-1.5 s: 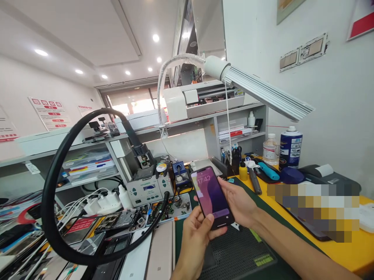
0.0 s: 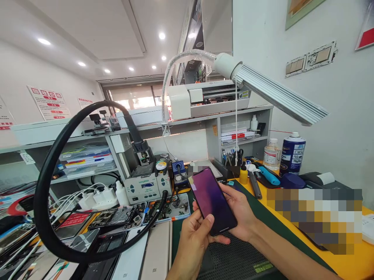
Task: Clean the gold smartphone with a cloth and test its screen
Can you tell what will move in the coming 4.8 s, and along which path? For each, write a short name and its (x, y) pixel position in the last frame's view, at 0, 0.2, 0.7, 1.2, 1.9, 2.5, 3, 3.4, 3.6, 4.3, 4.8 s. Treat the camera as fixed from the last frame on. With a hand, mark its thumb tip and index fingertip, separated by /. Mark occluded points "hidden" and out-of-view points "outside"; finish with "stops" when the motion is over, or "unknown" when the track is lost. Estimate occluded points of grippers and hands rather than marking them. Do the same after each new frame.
gold smartphone: (212, 201) (210, 205) (209, 206) (209, 207) (204, 214) (202, 216) (199, 213) stops
left hand: (213, 213)/(219, 208) (202, 203)/(220, 212) (210, 211)/(218, 223) (195, 199)/(216, 204) (189, 202)/(218, 208) (188, 202)/(217, 210) (186, 202)/(208, 202) (184, 203)/(206, 203) (185, 202)/(207, 202) (185, 201)/(208, 201) (183, 202)/(205, 200)
right hand: (216, 184)/(201, 193) (213, 187)/(201, 195) (212, 189)/(200, 195) (213, 190)/(200, 200) (212, 193)/(206, 205) (213, 196)/(201, 201) (203, 231)/(198, 190) (201, 227)/(197, 191) (202, 212)/(197, 191) (205, 218)/(194, 195) (204, 206)/(194, 205)

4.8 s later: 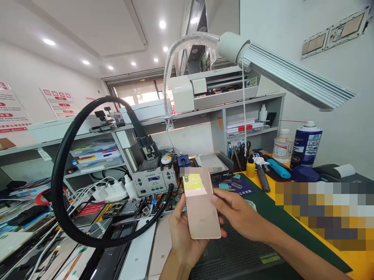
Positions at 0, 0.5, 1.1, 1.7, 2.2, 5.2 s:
gold smartphone: (202, 205) (212, 209) (222, 217) (223, 220) (222, 221) hidden
left hand: (187, 194)/(210, 193) (198, 198)/(218, 199) (208, 203)/(232, 214) (209, 202)/(237, 216) (209, 204)/(235, 217) unknown
right hand: (209, 199)/(199, 198) (212, 197)/(218, 168) (218, 189)/(214, 184) (221, 178)/(216, 188) (218, 193)/(217, 190) outside

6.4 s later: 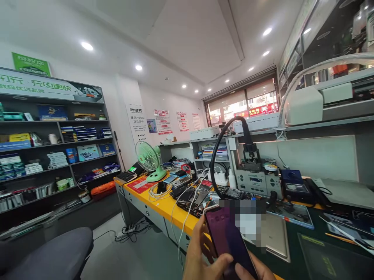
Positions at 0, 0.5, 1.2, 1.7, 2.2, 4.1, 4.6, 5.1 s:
gold smartphone: (229, 243) (213, 257) (214, 271) (208, 269) (207, 272) outside outside outside
translucent white phone case: (229, 244) (214, 258) (214, 273) (208, 271) (207, 275) outside outside outside
left hand: (230, 253)/(206, 215) (192, 231)/(199, 229) (191, 233)/(202, 242) (186, 238)/(195, 246) (184, 241)/(194, 250) (176, 254)/(190, 259) (186, 269)/(181, 260) (185, 273)/(178, 258)

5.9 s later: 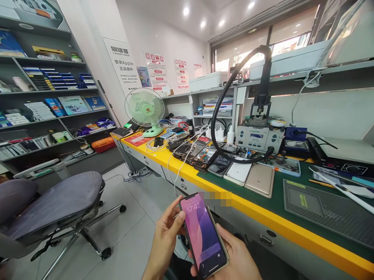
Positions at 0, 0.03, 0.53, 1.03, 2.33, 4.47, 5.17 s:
gold smartphone: (203, 236) (204, 236) (204, 235) (209, 241) (214, 261) outside outside
left hand: (184, 211)/(182, 197) (184, 212)/(182, 197) (182, 216)/(183, 201) (185, 211)/(195, 209) (191, 233)/(206, 232) (208, 254)/(212, 265) (213, 273)/outside
right hand: (212, 223)/(190, 240) (212, 223)/(190, 240) (212, 225)/(191, 242) (214, 226)/(193, 246) (222, 247)/(209, 252) (218, 248)/(217, 274) (227, 277)/outside

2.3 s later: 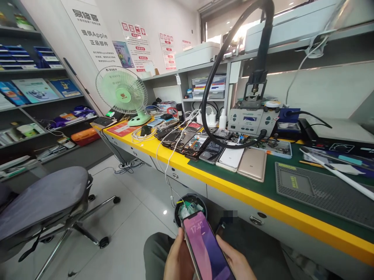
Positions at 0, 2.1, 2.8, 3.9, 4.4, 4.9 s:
gold smartphone: (206, 249) (215, 270) outside outside stops
left hand: (182, 225)/(199, 221) (201, 243)/(205, 252) (206, 261)/outside (207, 261)/outside (208, 261)/outside (207, 269)/outside
right hand: (214, 235)/(202, 240) (210, 235)/(210, 258) (219, 263)/outside (217, 263)/(218, 279) (217, 262)/outside (218, 259)/outside

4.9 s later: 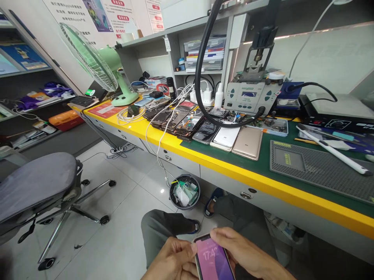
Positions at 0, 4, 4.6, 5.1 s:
gold smartphone: (213, 261) (205, 221) (203, 222) (203, 224)
left hand: (200, 241)/(210, 262) (184, 216)/(193, 212) (185, 216)/(189, 232) (186, 216)/(189, 220)
right hand: (210, 231)/(211, 247) (211, 199)/(189, 219) (208, 201)/(185, 226) (207, 201)/(188, 225)

